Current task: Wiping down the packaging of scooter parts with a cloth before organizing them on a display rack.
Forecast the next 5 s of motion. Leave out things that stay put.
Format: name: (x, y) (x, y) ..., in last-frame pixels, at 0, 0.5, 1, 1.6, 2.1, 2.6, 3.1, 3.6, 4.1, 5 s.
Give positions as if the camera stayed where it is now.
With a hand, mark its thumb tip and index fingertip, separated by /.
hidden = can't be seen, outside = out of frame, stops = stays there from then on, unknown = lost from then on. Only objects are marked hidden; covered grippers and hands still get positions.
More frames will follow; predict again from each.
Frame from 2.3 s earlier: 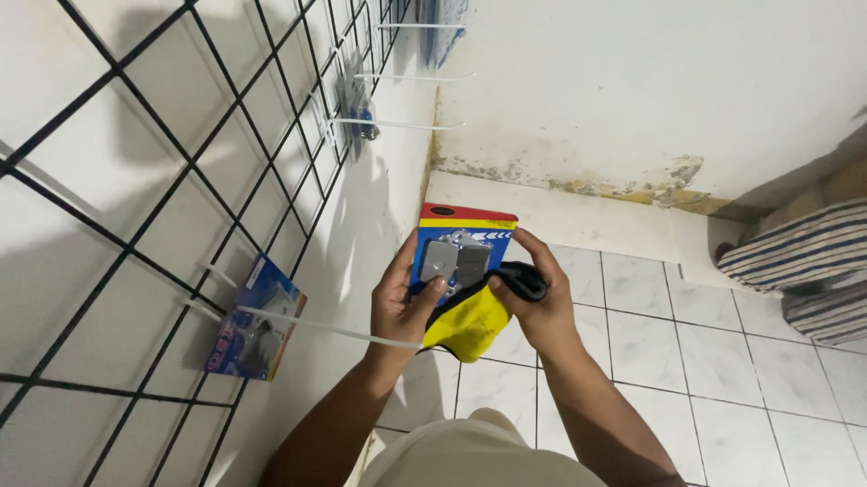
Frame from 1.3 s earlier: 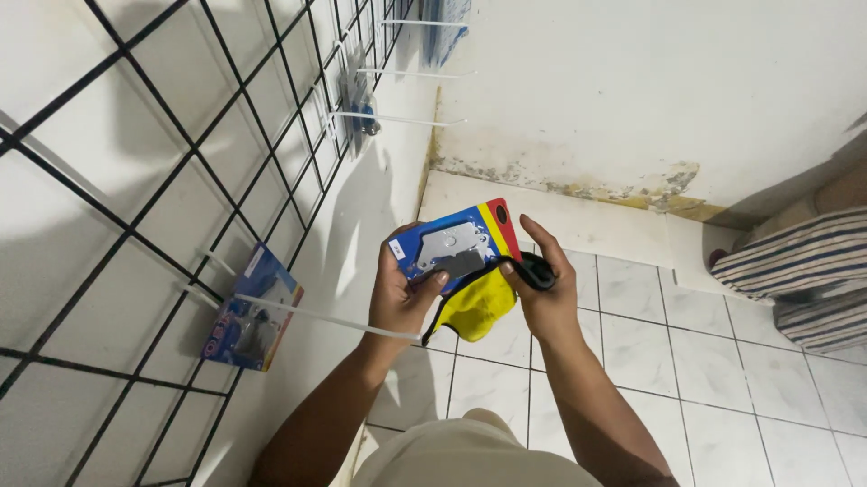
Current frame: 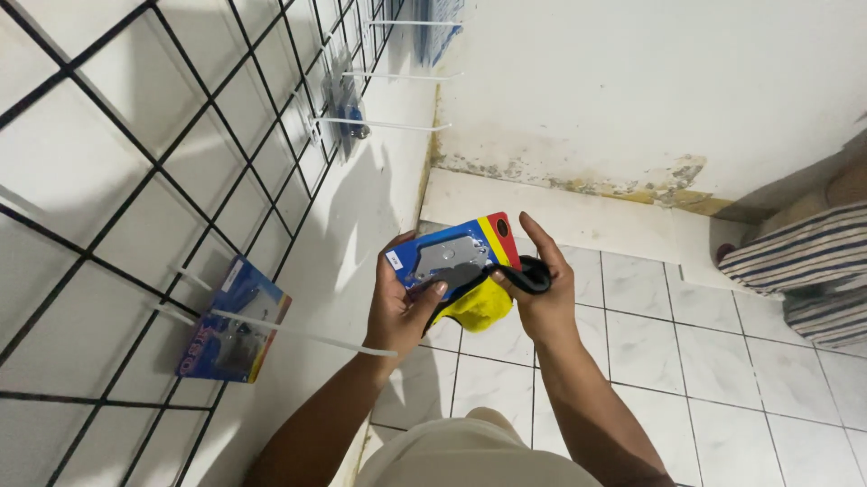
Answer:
left hand: (442, 286)/(410, 235) (433, 286)/(400, 234) (437, 289)/(405, 237) (446, 294)/(413, 240) (444, 294)/(411, 240) (447, 299)/(414, 243) (444, 299)/(413, 245) (442, 295)/(405, 239) (445, 298)/(412, 243) (448, 303)/(415, 243)
right hand: (491, 273)/(527, 213) (497, 273)/(531, 209) (504, 260)/(525, 209) (486, 272)/(514, 216) (490, 274)/(514, 216) (494, 277)/(517, 220) (492, 284)/(516, 230) (488, 288)/(519, 226) (494, 282)/(524, 221) (489, 289)/(521, 225)

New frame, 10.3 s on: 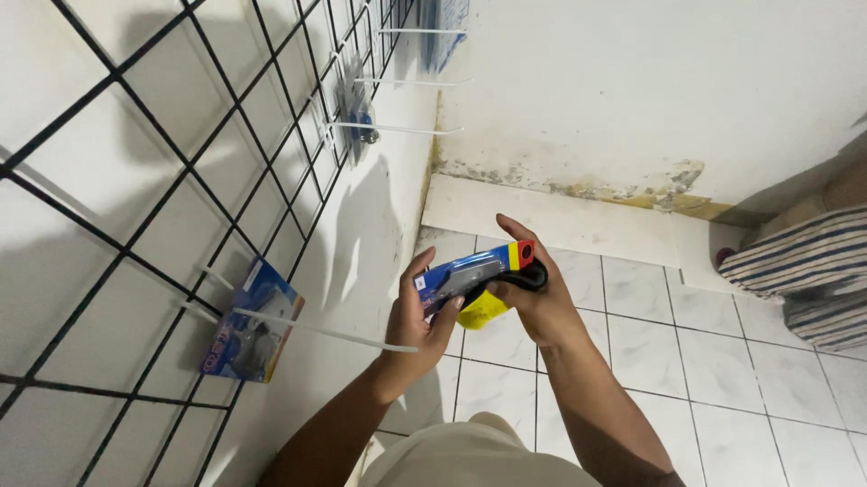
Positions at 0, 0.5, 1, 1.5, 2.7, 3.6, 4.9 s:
left hand: (458, 304)/(428, 251) (458, 302)/(433, 258) (454, 300)/(428, 256) (455, 301)/(430, 257) (458, 305)/(439, 264) (459, 305)/(431, 258) (456, 299)/(415, 232)
right hand: (484, 289)/(502, 216) (486, 293)/(494, 225) (488, 290)/(493, 228) (482, 291)/(494, 225) (478, 299)/(492, 232) (497, 288)/(501, 231) (502, 277)/(519, 224)

